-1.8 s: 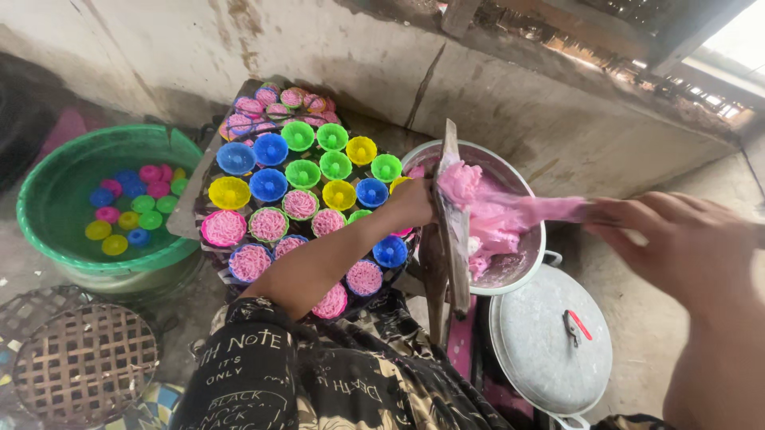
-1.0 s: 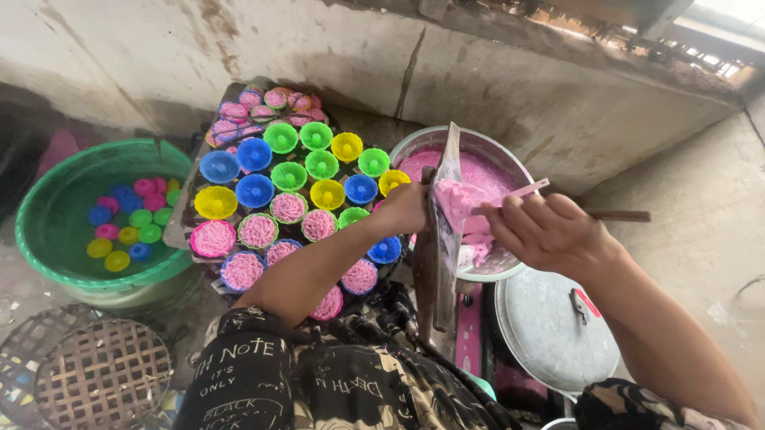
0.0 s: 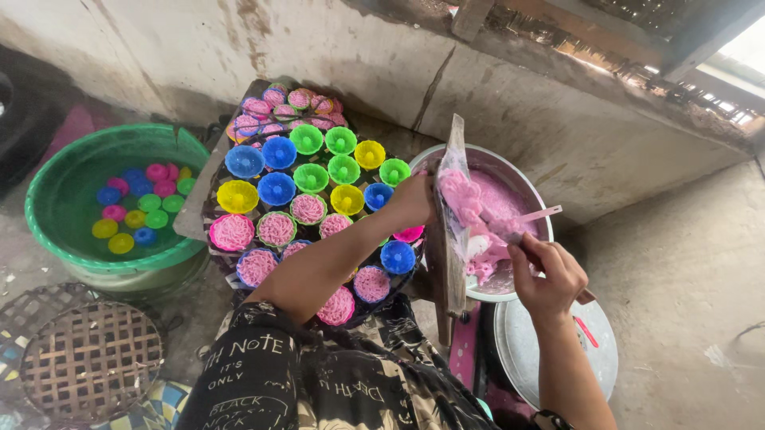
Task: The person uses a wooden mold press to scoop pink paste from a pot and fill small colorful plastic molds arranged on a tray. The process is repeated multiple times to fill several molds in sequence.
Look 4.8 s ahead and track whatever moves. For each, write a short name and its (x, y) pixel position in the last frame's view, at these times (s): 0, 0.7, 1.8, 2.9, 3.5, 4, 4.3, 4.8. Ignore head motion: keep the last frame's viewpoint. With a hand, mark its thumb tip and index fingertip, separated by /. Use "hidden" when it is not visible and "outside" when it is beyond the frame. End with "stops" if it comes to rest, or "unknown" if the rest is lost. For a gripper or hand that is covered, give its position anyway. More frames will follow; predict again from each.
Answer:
wooden press handle with metal barrel: (453, 205) (416, 179) (359, 238) (371, 220) (476, 292) (416, 217) (406, 224) (421, 217)
wooden press handle with white plunger: (438, 263) (429, 263) (424, 218) (428, 213) (599, 260) (465, 187) (449, 197) (451, 195)
left hand: (445, 204)/(441, 195) (419, 195)/(417, 189) (373, 243)/(380, 206) (375, 241)/(366, 220) (428, 184)/(489, 104) (367, 83)/(409, 68) (348, 98)/(385, 93) (356, 94)/(385, 94)
right hand: (514, 246)/(526, 241) (522, 262)/(525, 249) (452, 213)/(406, 211) (408, 290)/(439, 187) (619, 321)/(487, 329) (511, 246)/(447, 256) (489, 247)/(442, 254) (504, 258)/(470, 248)

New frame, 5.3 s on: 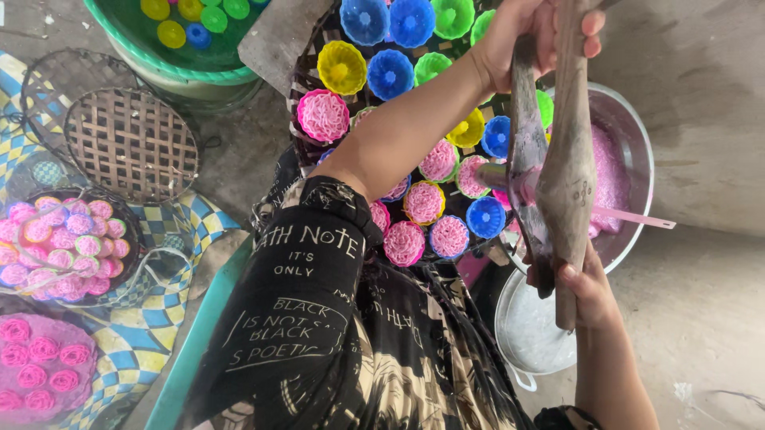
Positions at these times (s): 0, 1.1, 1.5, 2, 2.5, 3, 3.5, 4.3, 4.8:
wooden press handle with metal barrel: (525, 182) (523, 216) (527, 222) (516, 227) (557, 197) (490, 254) (412, 187) (232, 87) (370, 78)
wooden press handle with white plunger: (568, 185) (564, 216) (561, 223) (546, 228) (585, 202) (574, 274) (660, 311) (408, 116) (475, 123)
left hand: outside/(585, 22) (546, 28)/(560, 50) (543, 44)/(583, 61) (531, 44)/(565, 72) (557, 196)/(556, 174) (467, 245)/(470, 231) (418, 194)/(451, 148) (295, 101)/(280, 62) (410, 95)/(395, 54)
right hand: (569, 272)/(549, 233) (584, 273)/(546, 282) (580, 285)/(556, 293) (560, 290)/(544, 287) (567, 253)/(537, 261) (535, 270)/(572, 255) (682, 369)/(756, 350) (502, 246)/(510, 236) (553, 243)/(558, 249)

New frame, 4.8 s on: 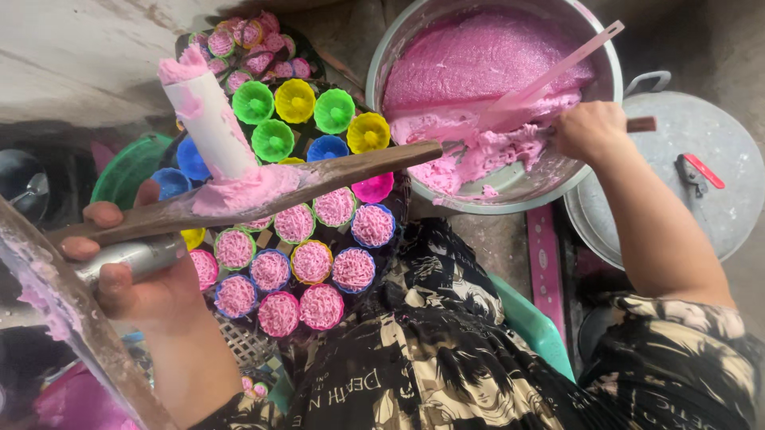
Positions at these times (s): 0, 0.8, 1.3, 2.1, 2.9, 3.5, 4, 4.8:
wooden press handle with metal barrel: (54, 293) (128, 266) (119, 292) (143, 300) (138, 324) (414, 188) (441, 163) (445, 157)
wooden press handle with white plunger: (245, 191) (318, 187) (310, 202) (335, 212) (338, 227) (438, 248) (435, 247) (440, 236)
wooden paste scraper: (562, 129) (532, 133) (474, 159) (509, 147) (492, 167) (604, 110) (585, 121) (580, 165)
left hand: (114, 261)/(84, 246) (202, 244)/(166, 224) (192, 270)/(161, 248) (225, 274)/(194, 252) (227, 294)/(191, 271) (413, 201)/(404, 169) (417, 180)/(423, 154) (417, 176)/(418, 151)
right hand: (557, 137)/(572, 137) (532, 130)/(544, 140) (464, 171)/(466, 161) (523, 158)/(514, 144) (499, 173)/(498, 169) (646, 129)/(613, 118) (481, 166)/(476, 144) (495, 193)/(505, 175)

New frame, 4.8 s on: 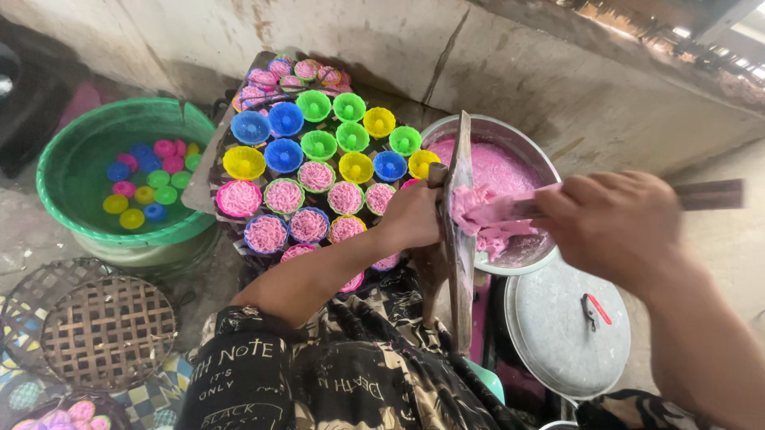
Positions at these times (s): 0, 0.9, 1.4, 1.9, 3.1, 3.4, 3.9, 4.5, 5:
wooden press handle with metal barrel: (460, 213) (439, 202) (429, 191) (418, 166) (403, 158) (358, 106) (370, 209) (383, 204) (376, 146)
wooden press handle with white plunger: (433, 275) (415, 264) (413, 258) (412, 234) (418, 234) (438, 208) (508, 224) (447, 190) (433, 130)
wooden paste scraper: (598, 203) (548, 195) (582, 206) (485, 207) (490, 214) hidden hidden hidden hidden
left hand: (435, 219)/(440, 202) (425, 205)/(427, 190) (418, 195)/(420, 177) (411, 172)/(407, 153) (405, 175)/(404, 160) (371, 133)/(397, 111) (383, 233)/(400, 195) (376, 219)/(376, 197) (385, 180)/(398, 128)
right hand: (536, 212)/(547, 202) (559, 205)/(580, 190) (539, 203)/(537, 198) (501, 227)/(506, 213) (505, 227)/(513, 210) (530, 227)/(551, 199) (515, 255)/(491, 196) (417, 262)/(463, 180) (474, 217)/(421, 170)

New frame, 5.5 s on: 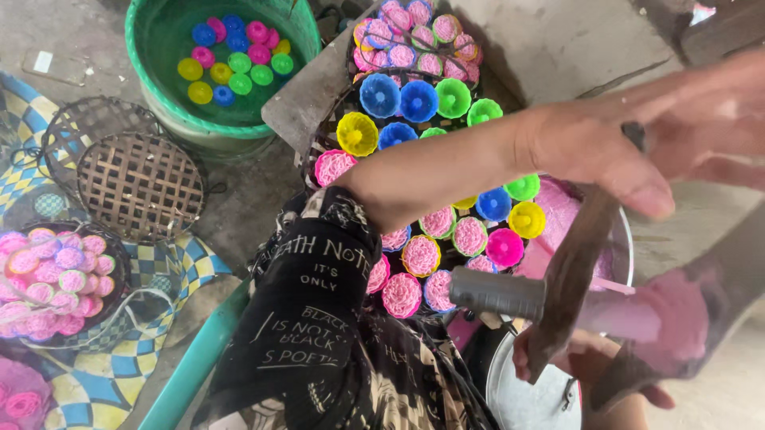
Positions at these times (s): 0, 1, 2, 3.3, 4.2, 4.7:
wooden press handle with metal barrel: (562, 293) (497, 186) (506, 201) (531, 199) (515, 206) (560, 195)
wooden press handle with white plunger: (681, 317) (555, 187) (544, 201) (562, 200) (539, 208) (578, 212)
left hand: (586, 147)/(757, 63) (504, 4)/(537, 21) (511, 12)/(539, 41) (507, 35)/(553, 51) (491, 31)/(542, 53) (540, 221)/(556, 191)
right hand: (679, 407)/(550, 339) (574, 259)/(519, 223) (553, 271)/(530, 239) (592, 239)/(567, 265) (560, 249)/(540, 255) (563, 284)/(521, 278)

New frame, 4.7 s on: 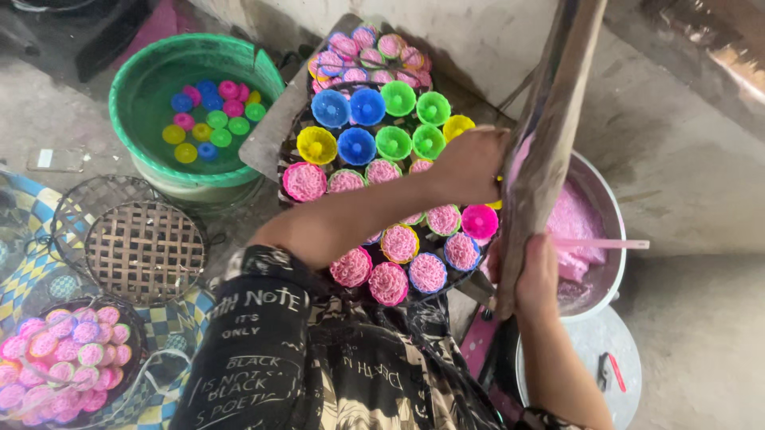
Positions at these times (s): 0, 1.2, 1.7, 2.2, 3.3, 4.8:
wooden press handle with metal barrel: (519, 155) (319, 167) (305, 208) (288, 328) (291, 219) (383, 180)
wooden press handle with white plunger: (541, 167) hidden (538, 382) (575, 383) (466, 241) (507, 216)
wooden paste scraper: (519, 284) (519, 284) (519, 284) hidden (556, 286) (520, 259)
left hand: (508, 184)/(515, 153) (329, 169)/(329, 128) (323, 210)/(326, 151) (337, 329)/(363, 281) (341, 238)/(330, 198) (421, 214)/(409, 184)
right hand: (546, 238)/(507, 244) (591, 227)/(618, 219) (594, 287)/(618, 279) outside (555, 298)/(553, 298) (497, 250)/(499, 246)

